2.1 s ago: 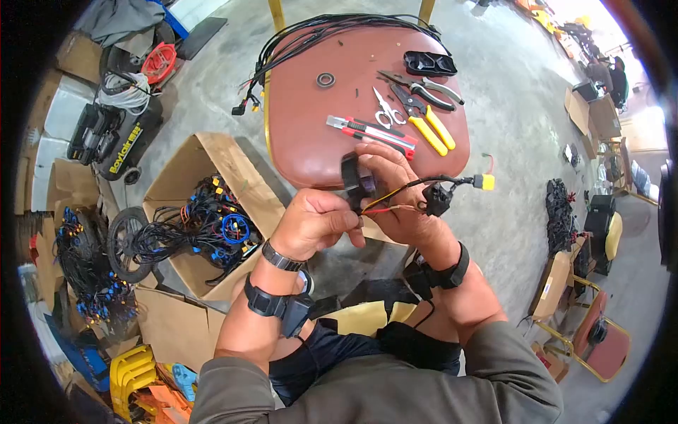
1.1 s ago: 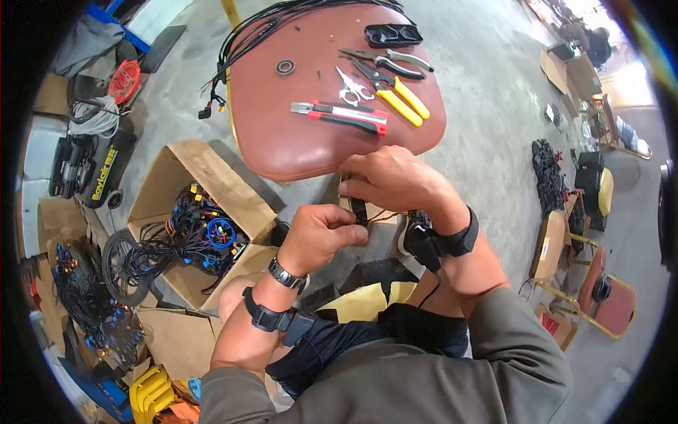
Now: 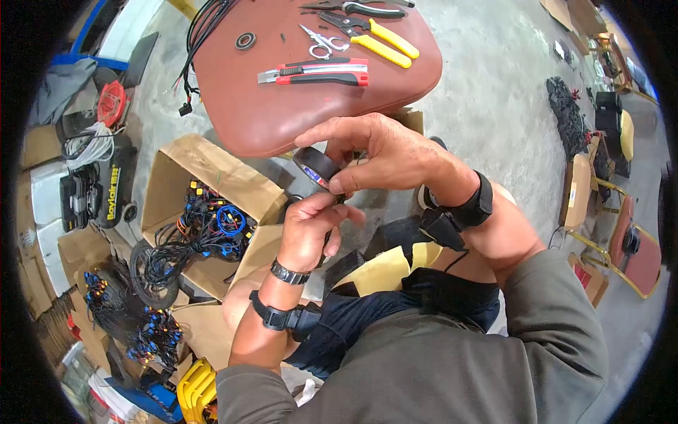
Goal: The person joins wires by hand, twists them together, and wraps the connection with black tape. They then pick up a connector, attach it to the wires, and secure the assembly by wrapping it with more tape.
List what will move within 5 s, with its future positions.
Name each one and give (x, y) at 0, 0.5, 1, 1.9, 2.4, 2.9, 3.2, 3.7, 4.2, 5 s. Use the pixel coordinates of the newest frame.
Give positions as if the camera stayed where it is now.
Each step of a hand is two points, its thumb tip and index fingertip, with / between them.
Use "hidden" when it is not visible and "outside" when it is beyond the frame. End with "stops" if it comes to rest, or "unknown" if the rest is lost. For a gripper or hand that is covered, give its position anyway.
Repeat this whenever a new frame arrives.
black electrical tape roll: (316, 169) (361, 177) (372, 190) (369, 198) (372, 166) (356, 159) (346, 163) (329, 175) (351, 199) (344, 187)
wire harness with yellow connector: (339, 201) (332, 203) (325, 187) (331, 175) (330, 173) (335, 176) (331, 178) (320, 185) (351, 212) (323, 226)
left hand: (340, 207)/(349, 201) (327, 206)/(331, 188) (311, 202)/(320, 179) (320, 186)/(311, 155) (314, 189)/(304, 158) (336, 186)/(321, 172) (334, 187)/(319, 186) (322, 191)/(311, 193) (347, 216)/(343, 213) (374, 235)/(367, 238)
right hand: (340, 188)/(302, 148) (371, 197)/(334, 154) (362, 182)/(356, 168) (351, 192)/(354, 190) (355, 181)/(358, 176) (345, 172)/(348, 165) (340, 173)/(331, 155) (378, 213)/(375, 193) (353, 186)/(352, 167) (348, 213)/(339, 198)

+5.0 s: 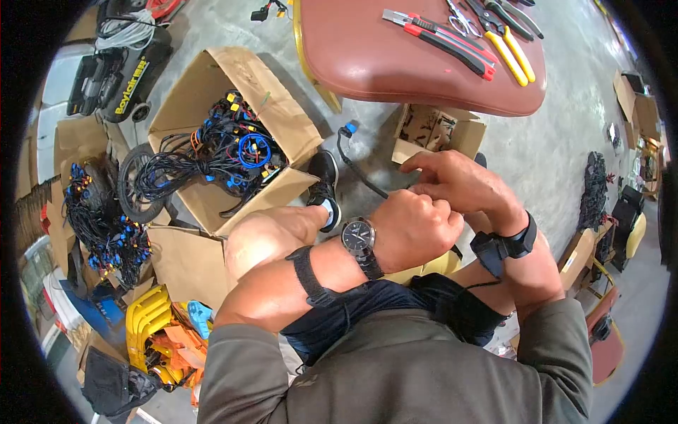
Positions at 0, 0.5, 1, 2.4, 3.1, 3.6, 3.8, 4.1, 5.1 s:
black electrical tape roll: (429, 165) (427, 156) (448, 143) (469, 184) (454, 152) (444, 133) (450, 129) (472, 136) (454, 175)
wire harness with yellow connector: (389, 196) (447, 195) (447, 196) (424, 141) (458, 184) (447, 175) (445, 172) (432, 164) (442, 147)
left hand: (439, 225)/(433, 227) (432, 202)/(443, 191) (435, 199)/(430, 192) (419, 154)/(414, 125) (445, 189)/(464, 171) (434, 183)/(438, 164) (433, 178)/(431, 167) (427, 167)/(421, 160) (429, 152)/(429, 133)
right hand: (418, 193)/(409, 172) (429, 156)/(426, 138) (453, 149)/(448, 122) (477, 211)/(471, 177) (442, 162)/(429, 154) (452, 151)/(441, 112) (456, 153)/(447, 103) (479, 169)/(473, 106) (448, 168)/(438, 150)

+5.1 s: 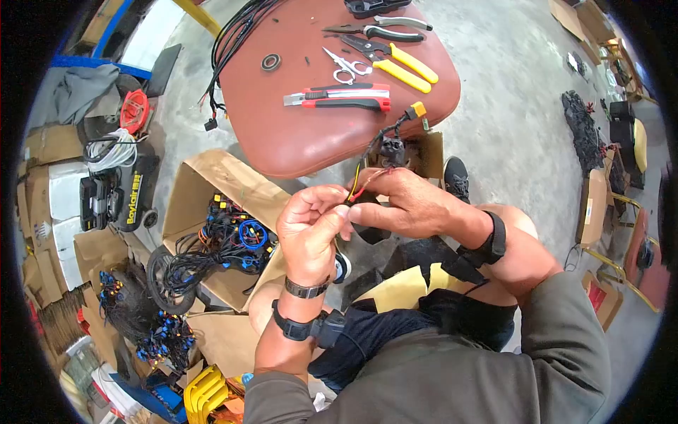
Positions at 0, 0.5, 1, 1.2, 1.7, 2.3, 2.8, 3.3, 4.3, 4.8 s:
black electrical tape roll: (369, 217) (372, 219) (344, 200) (355, 218) (355, 202) (355, 182) (355, 174) (364, 196) (365, 225) (367, 218)
wire harness with yellow connector: (351, 199) (348, 200) (346, 204) (356, 214) (385, 223) (371, 214) (363, 208) (349, 206) (352, 204) (368, 213)
left hand: (344, 207)/(336, 194) (343, 214)/(331, 194) (346, 214)/(339, 188) (354, 220)/(353, 195) (377, 231)/(386, 217) (359, 220)/(356, 212) (355, 212)/(346, 206) (339, 205)/(334, 196) (353, 210)/(341, 199) (364, 222)/(359, 191)
right hand: (355, 217)/(352, 202) (359, 209)/(357, 199) (390, 224)/(401, 218) (384, 185)/(381, 179) (361, 200)/(354, 188) (360, 184)/(354, 163) (366, 184)/(350, 150) (387, 218)/(349, 166) (377, 205)/(373, 180) (368, 201)/(352, 192)

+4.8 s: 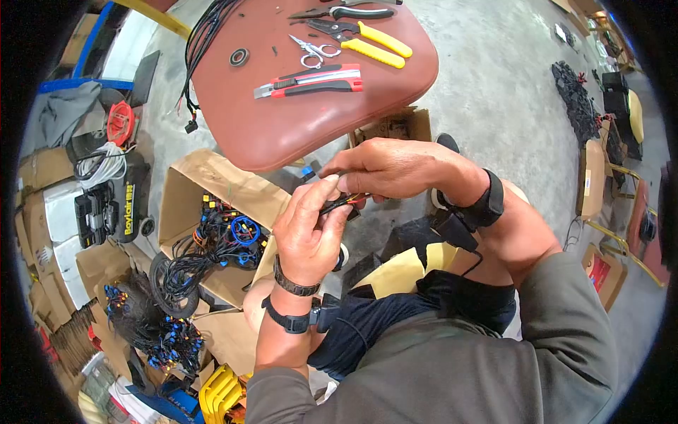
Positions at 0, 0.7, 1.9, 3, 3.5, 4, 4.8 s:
black electrical tape roll: (345, 205) (336, 162) (349, 194) hidden (338, 168) (336, 167) (339, 191)
wire harness with yellow connector: (345, 199) (353, 195) (319, 181) (361, 200) (353, 199) (355, 199) (315, 179)
left hand: (343, 209)/(333, 177) (347, 207)/(334, 182) (319, 193)/(305, 174) (353, 208)/(347, 191) (347, 207)/(337, 198) (352, 210)/(333, 205) (313, 188)/(300, 166)
right hand: (344, 186)/(329, 179) (345, 172)/(324, 144) (374, 217)/(342, 167) (344, 185)/(333, 177) (343, 179)/(329, 155) (344, 186)/(319, 150) (373, 214)/(336, 167)

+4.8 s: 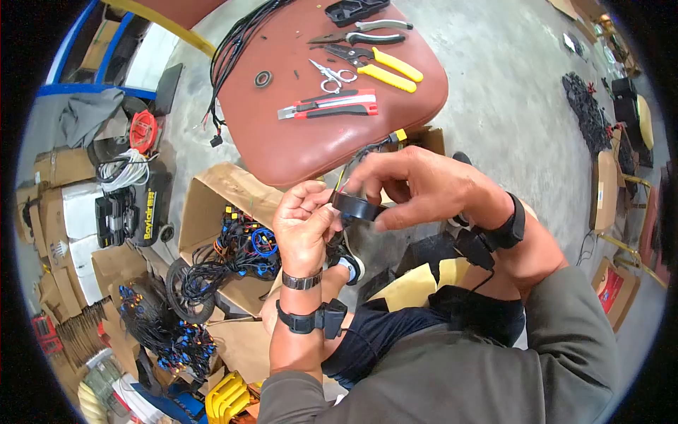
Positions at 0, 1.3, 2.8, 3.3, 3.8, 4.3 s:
black electrical tape roll: (355, 207) (369, 214) (349, 182) (352, 203) (344, 213) (358, 224)
wire harness with yellow connector: (334, 196) (366, 213) (364, 210) (333, 198) (327, 194) (358, 212)
left hand: (332, 204)/(320, 184) (363, 227)/(361, 206) (365, 217)/(350, 210) (334, 209)/(320, 193) (322, 202)/(309, 187) (364, 228)/(359, 206)
right hand: (385, 228)/(352, 186) (366, 190)/(351, 185) (361, 198)/(334, 169) (377, 228)/(340, 180) (383, 230)/(366, 207) (364, 186)/(356, 180)

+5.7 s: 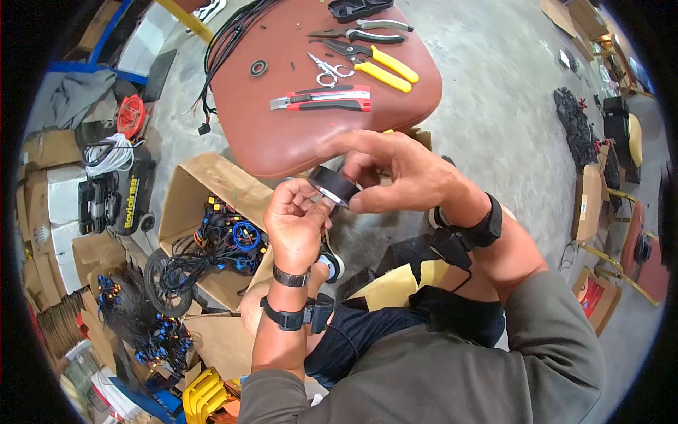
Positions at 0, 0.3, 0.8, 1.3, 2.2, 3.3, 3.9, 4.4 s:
black electrical tape roll: (334, 187) (344, 204) hidden hidden (358, 214) (341, 169) (356, 198) (342, 199)
wire harness with yellow connector: (327, 196) (320, 188) (319, 185) (319, 188) (353, 212) (340, 203) (320, 193) (314, 182)
left hand: (328, 199)/(315, 189) (312, 201)/(300, 177) (313, 198)/(305, 177) (315, 203)/(305, 181) (346, 220)/(350, 198) (343, 211)/(326, 201) (319, 203)/(308, 191) (311, 190)/(299, 179)
right hand: (361, 207)/(327, 161) (363, 209)/(353, 190) (329, 192)/(327, 175) (331, 189)/(336, 185) (343, 197)/(331, 185) (359, 186)/(333, 142) (374, 217)/(345, 179) (346, 203)/(338, 183)

